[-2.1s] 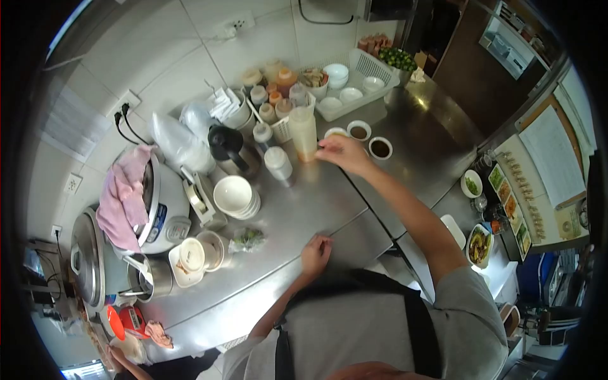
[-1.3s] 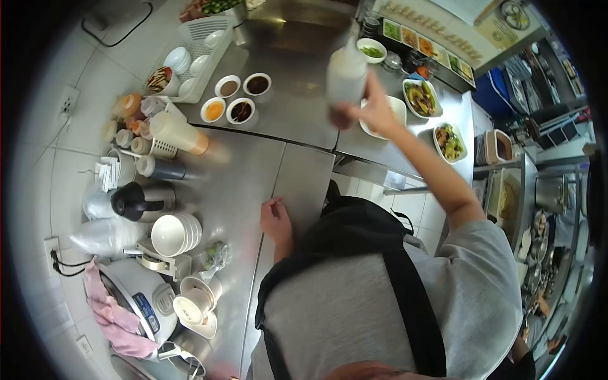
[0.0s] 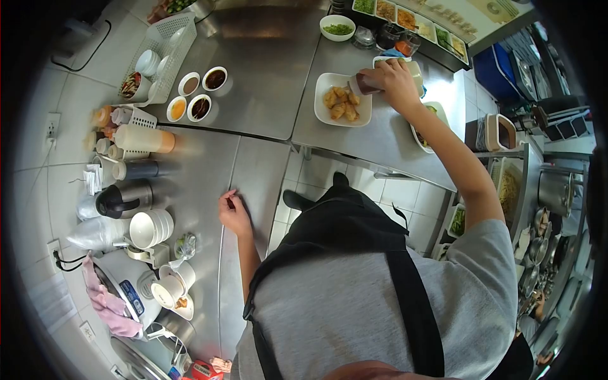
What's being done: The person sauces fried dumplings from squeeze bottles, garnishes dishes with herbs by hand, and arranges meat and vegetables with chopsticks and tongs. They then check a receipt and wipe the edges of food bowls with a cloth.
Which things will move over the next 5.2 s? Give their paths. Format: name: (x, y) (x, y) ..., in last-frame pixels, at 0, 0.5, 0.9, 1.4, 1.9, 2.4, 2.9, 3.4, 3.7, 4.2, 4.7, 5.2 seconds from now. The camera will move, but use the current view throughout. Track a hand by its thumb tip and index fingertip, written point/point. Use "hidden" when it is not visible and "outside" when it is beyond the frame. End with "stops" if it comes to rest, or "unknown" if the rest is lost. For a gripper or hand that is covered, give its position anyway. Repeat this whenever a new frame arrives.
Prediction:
translucent squeeze bottle of dark red sauce: (385, 80) (385, 96) (371, 105) (207, 178) (171, 195) stops
left hand: (233, 196)/(233, 192) (232, 195)/(234, 191) (237, 188)/(236, 183) (231, 171)/(214, 167) (189, 180)/(168, 193) (205, 188)/(182, 204) (216, 186)/(196, 195) (216, 182)/(199, 190) stops
right hand: (384, 82)/(364, 71) (390, 101)/(367, 89) (375, 124)/(375, 93) (254, 172)/(247, 145) (366, 117)/(360, 112) (369, 118)/(359, 112) (424, 89)/(419, 82) (438, 63)/(439, 57) (449, 43)/(451, 43) (449, 32)/(451, 33) (455, 30)/(453, 29) (454, 34)/(453, 30)

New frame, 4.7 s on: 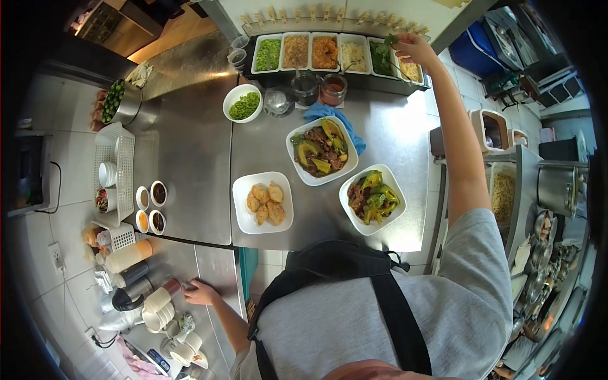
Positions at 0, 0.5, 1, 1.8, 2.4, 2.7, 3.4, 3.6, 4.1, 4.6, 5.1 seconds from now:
green herb sprig: (390, 41) (386, 46) (388, 49) (388, 56) (389, 49) (351, 106) (265, 211) stops
left hand: (190, 281)/(182, 287) (190, 281)/(182, 286) (207, 216)/(190, 213) (382, 53)/(377, 51) (384, 51)/(381, 47) (317, 91)/(316, 84) (183, 260)/(181, 259) (180, 254)/(177, 254) (261, 223)/(263, 220) (312, 202)/(307, 189) (241, 241)/(232, 232)
right hand: (394, 43)/(393, 40) (394, 48)/(393, 41) (399, 53)/(396, 45) (407, 49)/(407, 44) (389, 54)/(388, 48) (355, 95)/(355, 95) (259, 205)/(263, 201) (256, 198)/(257, 195) (268, 232)/(264, 223) (514, 141)/(519, 123) (368, 142)/(358, 121)

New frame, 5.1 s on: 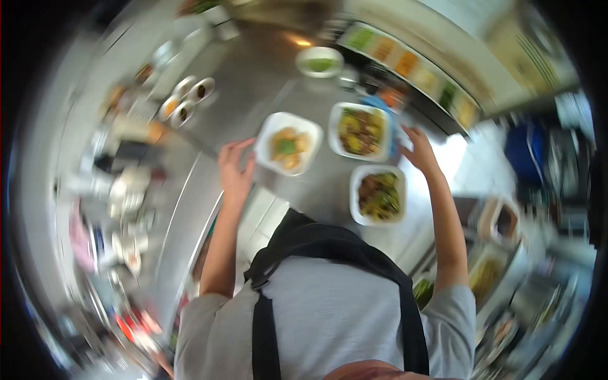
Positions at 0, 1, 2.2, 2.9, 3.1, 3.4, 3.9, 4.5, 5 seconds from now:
metal tongs: hidden (120, 295) (185, 221) (387, 155) (384, 151) (379, 140) (383, 146) (382, 155) (377, 154)
left hand: (254, 154)/(252, 142) (115, 295)/(122, 304) (191, 251)/(187, 253) (268, 234)/(270, 235) (265, 231)/(265, 230) (260, 221)/(262, 218) (259, 213)/(259, 211) (273, 216)/(276, 212) (274, 214)/(275, 211)
right hand: (401, 148)/(403, 127) (276, 124)/(282, 109) (187, 233)/(192, 215) (386, 184)/(397, 165) (388, 174)/(395, 158) (390, 160)/(389, 153) (389, 169)/(392, 153) (385, 176)/(382, 166) (381, 175)/(376, 170)

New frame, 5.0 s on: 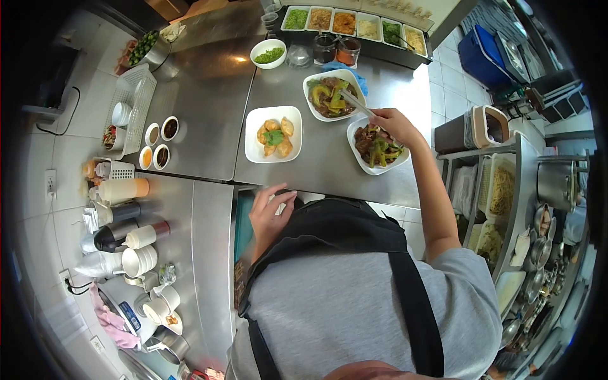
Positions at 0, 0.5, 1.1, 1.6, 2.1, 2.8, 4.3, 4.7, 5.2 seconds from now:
metal tongs: (359, 104) (363, 103) (403, 136) (400, 140) (415, 119) (430, 140) (503, 274) (511, 267) (484, 216)
square white bowl of beef and broccoli: (378, 144) (378, 144) (378, 144) (378, 144) (378, 144) (378, 144) (516, 252) stops
left hand: (292, 199)/(292, 193) (294, 194)/(294, 189) (304, 197)/(305, 192) (305, 205)/(307, 200) (272, 301)/(275, 296) (271, 250)/(269, 242) (319, 186)/(313, 178) (309, 220)/(301, 213) (312, 284)/(300, 284)
right hand: (372, 120)/(365, 119) (381, 116)/(372, 108) (421, 150)/(412, 140) (424, 154)/(418, 145) (442, 149)/(430, 125) (423, 158)/(426, 167) (505, 264)/(503, 264) (514, 256)/(511, 259) (446, 197)/(449, 196)

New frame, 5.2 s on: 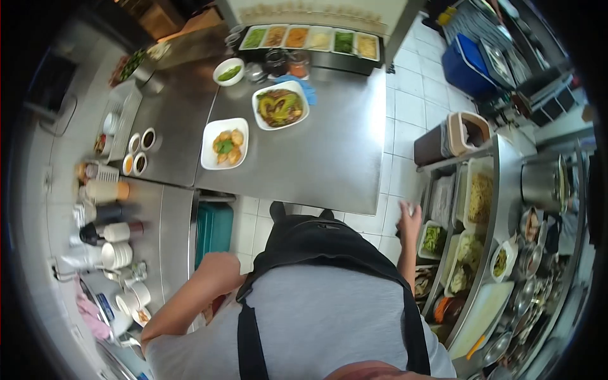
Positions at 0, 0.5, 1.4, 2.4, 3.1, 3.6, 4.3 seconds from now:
translucent squeeze bottle of dark red sauce: (122, 231) (122, 231) (122, 231) (119, 231) (189, 96) (317, 93) (130, 200)
metal tongs: (444, 220) (271, 88) (138, 356) (140, 350) hidden hidden hidden
left hand: (239, 279)/(231, 278) (189, 265)/(194, 234) (145, 359)/(150, 362) (147, 354)/(145, 362) (70, 297)/(65, 296) (69, 235)/(66, 229) (137, 198)/(126, 195)
right hand: (402, 202)/(408, 202) (282, 109)/(283, 85) (129, 259)/(128, 257) (124, 244)/(113, 232) (177, 111)/(189, 77) (313, 102)/(301, 83) (132, 206)/(120, 188)

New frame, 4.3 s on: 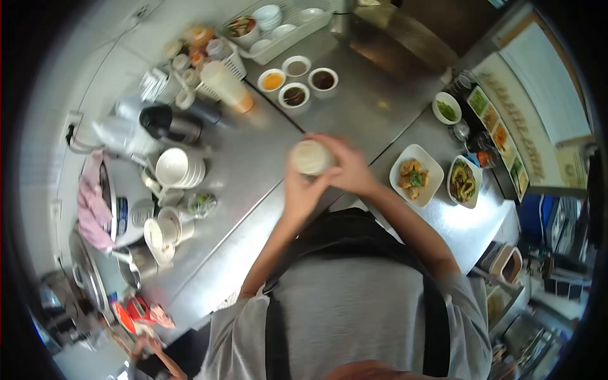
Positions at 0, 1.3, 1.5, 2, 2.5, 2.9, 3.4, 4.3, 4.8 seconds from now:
translucent squeeze bottle of dark red sauce: (312, 159) (244, 120) stops
square white bowl of fried dumplings: (416, 176) (416, 176) (416, 176) (416, 176) (416, 176) (416, 176) (418, 175) (390, 158) (390, 158)
small metal condiment spoon: hidden (500, 148) (500, 153) (499, 156) (498, 161) (488, 188) (489, 198) hidden hidden
blue cloth: (473, 160) (473, 160) (473, 160) (473, 160) (473, 160) (473, 160) (473, 160) (475, 171) (482, 179)
left hand: (329, 169)/(307, 146) (464, 170)/(466, 165) (462, 163)/(461, 158) (460, 155)/(460, 150) (461, 151)/(463, 146) (444, 149)/(445, 146) (407, 145)/(405, 142) (375, 133)/(378, 120) (463, 146)/(459, 145)
right hand: (316, 173)/(313, 135) (499, 149)/(496, 145) (504, 155)/(500, 150) (504, 161)/(501, 157) (504, 166)/(500, 161) (493, 199)/(493, 193) (495, 203)/(492, 198) (481, 177)/(483, 175) (485, 180)/(488, 176)

